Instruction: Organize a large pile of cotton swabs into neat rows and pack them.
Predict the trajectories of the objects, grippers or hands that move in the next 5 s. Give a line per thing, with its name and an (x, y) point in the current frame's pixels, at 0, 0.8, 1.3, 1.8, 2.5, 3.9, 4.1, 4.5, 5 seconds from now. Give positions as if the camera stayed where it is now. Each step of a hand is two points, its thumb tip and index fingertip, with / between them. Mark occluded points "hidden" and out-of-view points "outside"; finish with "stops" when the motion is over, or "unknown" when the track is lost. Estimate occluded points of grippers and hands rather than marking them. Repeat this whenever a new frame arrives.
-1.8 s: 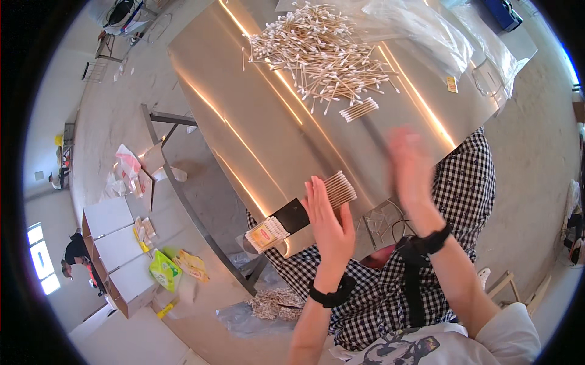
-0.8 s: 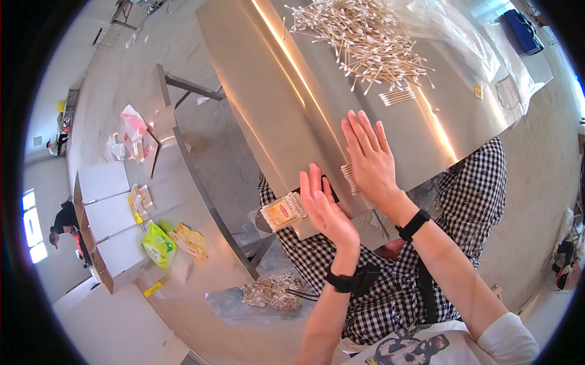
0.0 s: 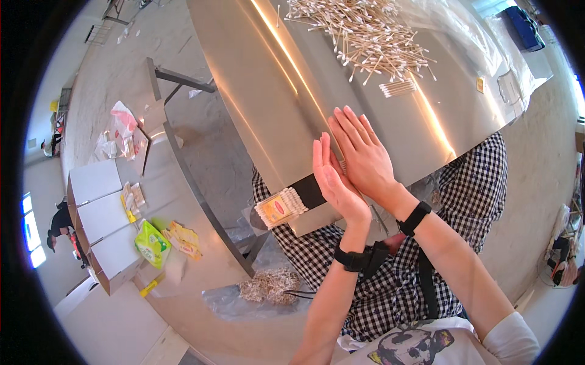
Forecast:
row of cotton swabs: (346, 170) (307, 193) (304, 195) (300, 197) (297, 199) hidden hidden hidden hidden
small swab packet with yellow label: (280, 208) (292, 201) (293, 201) (290, 203) (289, 205) (262, 233) (352, 231) (393, 178) (380, 171)
left hand: (320, 166)/(313, 141) (265, 175)/(276, 192) (270, 174)/(281, 188) (292, 223)/(276, 190) (293, 220)/(278, 192) (255, 223)/(252, 221) (349, 225)/(340, 215) (378, 173)/(378, 159) (370, 166)/(370, 158)
right hand: (345, 148)/(337, 117) (307, 167)/(292, 140) (287, 179)/(272, 153) (322, 167)/(303, 150) (307, 184)/(294, 158) (361, 218)/(349, 195) (371, 222)/(345, 207) (396, 166)/(377, 148) (383, 165)/(370, 154)

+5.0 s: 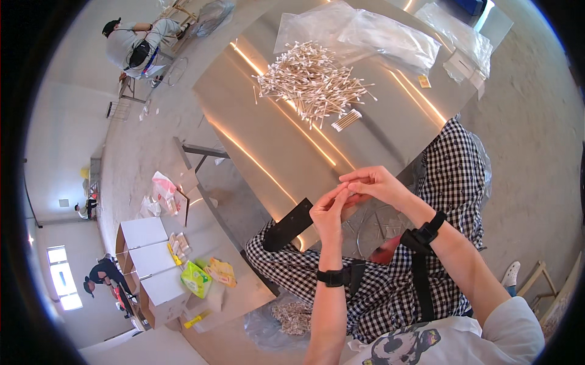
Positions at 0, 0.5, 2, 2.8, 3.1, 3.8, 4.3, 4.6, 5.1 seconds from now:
small swab packet with yellow label: (349, 191) (343, 192) (344, 186) (338, 192) (339, 188) (345, 195) (349, 229) (360, 257) (352, 269)
left hand: (343, 189)/(343, 183) (332, 192)/(334, 180) (338, 190)/(336, 184) (335, 194)/(331, 191) (326, 195)/(327, 186) (337, 197)/(335, 190) (342, 230)/(334, 226) (354, 262)/(348, 260) (357, 273)/(352, 273)
right hand: (349, 185)/(341, 180) (347, 180)/(340, 180) (345, 183)/(343, 180) (343, 188)/(346, 183) (344, 184)/(342, 177) (349, 187)/(346, 186) (353, 222)/(352, 220) (361, 257)/(359, 253) (367, 268)/(368, 267)

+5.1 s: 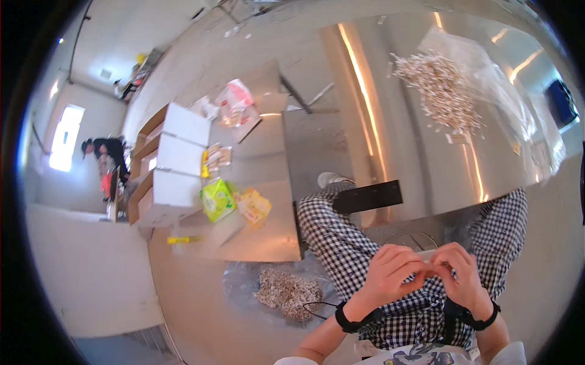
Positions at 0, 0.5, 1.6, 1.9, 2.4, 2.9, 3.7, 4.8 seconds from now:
small swab packet with yellow label: (427, 260) (430, 255) (217, 135) stops
stack of small clear plastic bags: (225, 232) (225, 232) (225, 232) (225, 232) (231, 228) (225, 231) (252, 179) (262, 176)
left hand: (419, 268)/(422, 264) (407, 270)/(406, 263) (260, 235)/(249, 228) (241, 228)/(228, 226) (219, 226)/(213, 240) (225, 225)/(222, 228) (245, 183)/(237, 177) (318, 216)/(316, 215)
right hand: (434, 266)/(437, 265) (438, 251)/(442, 252) (453, 246)/(451, 241) (447, 249)/(446, 243) (455, 252)/(454, 244) (450, 254)/(449, 245) (453, 253)/(453, 246) (429, 274)/(432, 259)

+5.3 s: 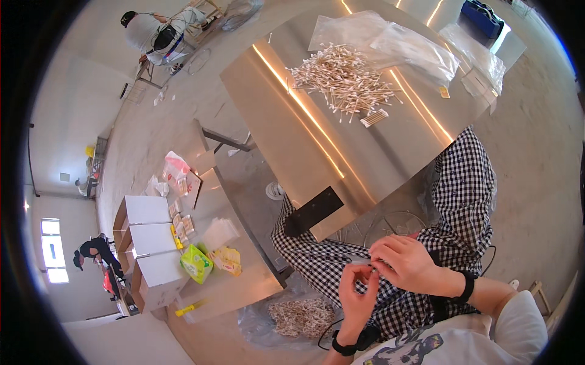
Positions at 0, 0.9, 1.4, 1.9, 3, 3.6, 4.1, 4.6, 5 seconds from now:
single small clear plastic bag: (364, 265) (366, 268) (352, 266) (340, 274) (283, 251) (284, 244) (291, 246) (290, 247) (286, 244)
left hand: (376, 272)/(369, 270) (375, 270)/(373, 267) (369, 281)/(346, 259) (356, 281)/(334, 255) (295, 256)/(277, 239) (299, 248)/(280, 233) (302, 246)/(287, 238) (308, 247)/(291, 240) (303, 245)/(279, 237)
right hand: (375, 265)/(378, 259) (382, 265)/(382, 261) (362, 269)/(361, 260) (350, 271)/(346, 264) (397, 314)/(395, 311) (394, 306)/(392, 298) stops

